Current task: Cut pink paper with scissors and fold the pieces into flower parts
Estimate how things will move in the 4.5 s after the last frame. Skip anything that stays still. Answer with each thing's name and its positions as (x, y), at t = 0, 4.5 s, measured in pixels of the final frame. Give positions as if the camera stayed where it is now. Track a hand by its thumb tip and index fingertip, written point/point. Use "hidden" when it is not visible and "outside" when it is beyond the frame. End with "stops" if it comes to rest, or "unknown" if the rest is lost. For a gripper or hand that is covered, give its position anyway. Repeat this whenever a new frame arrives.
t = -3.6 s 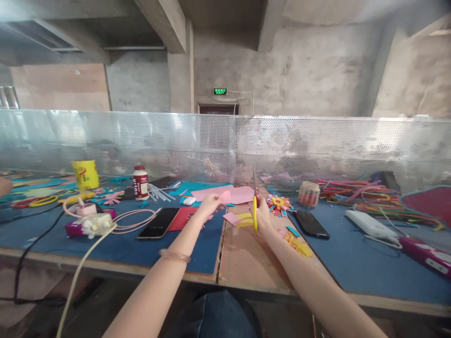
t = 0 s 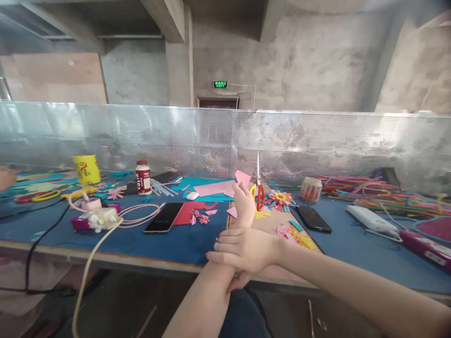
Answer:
scissors with yellow and red handles: (258, 184) (259, 199)
small folded pink paper: (242, 178) (231, 198)
left hand: (242, 184)/(246, 187) (233, 205)/(236, 209)
right hand: (229, 295)/(209, 259) (258, 227)/(263, 214)

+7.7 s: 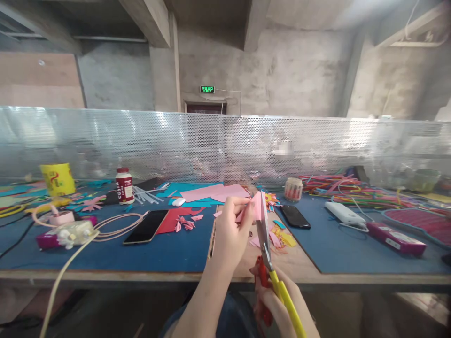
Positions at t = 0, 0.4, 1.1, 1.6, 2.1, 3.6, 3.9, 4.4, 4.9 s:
scissors with yellow and red handles: (268, 264) (268, 265) (269, 263) (270, 263) (270, 264) (266, 260) (259, 255) (237, 229) (233, 226)
small folded pink paper: (256, 206) (257, 206) (258, 207) (259, 207) (259, 208) (253, 209) (234, 203) (218, 204) (223, 215)
left hand: (252, 208)/(249, 205) (253, 208)/(250, 207) (253, 208)/(249, 206) (253, 209)/(250, 207) (253, 208)/(251, 206) (252, 204)/(249, 207) (234, 198)/(232, 201) (216, 199)/(216, 196) (227, 212)/(231, 212)
right hand: (257, 284)/(253, 276) (254, 283)/(249, 274) (256, 282)/(250, 271) (258, 284)/(252, 275) (257, 281)/(258, 293) (255, 263)/(260, 291) (249, 251)/(250, 275) (235, 235)/(241, 235) (238, 227)/(239, 231)

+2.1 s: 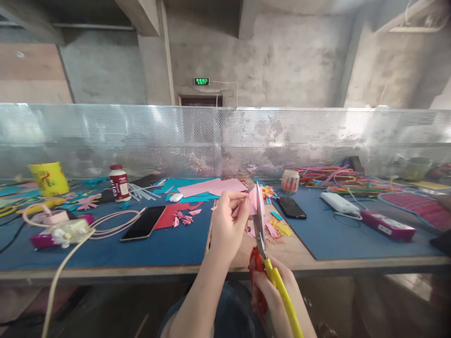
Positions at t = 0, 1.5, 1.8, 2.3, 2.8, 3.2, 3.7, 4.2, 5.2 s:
scissors with yellow and red handles: (264, 254) (261, 251) (253, 246) (233, 222) (229, 219) (223, 233) stops
small folded pink paper: (254, 200) (249, 202) (229, 196) (214, 198) (219, 209) (219, 217) (218, 219) (216, 217) (221, 218)
left hand: (248, 201)/(246, 199) (247, 197)/(244, 200) (230, 191)/(228, 195) (211, 193)/(212, 190) (223, 206)/(227, 206) (223, 212)/(225, 220) (218, 214)/(218, 222) (216, 214)/(221, 216) (223, 223)/(228, 216)
right hand: (253, 271)/(254, 282) (251, 253)/(256, 279) (246, 243)/(247, 265) (232, 228)/(238, 227) (235, 220)/(237, 224) (235, 217)/(233, 217) (225, 223)/(221, 227) (220, 226)/(218, 222) (228, 222)/(226, 224)

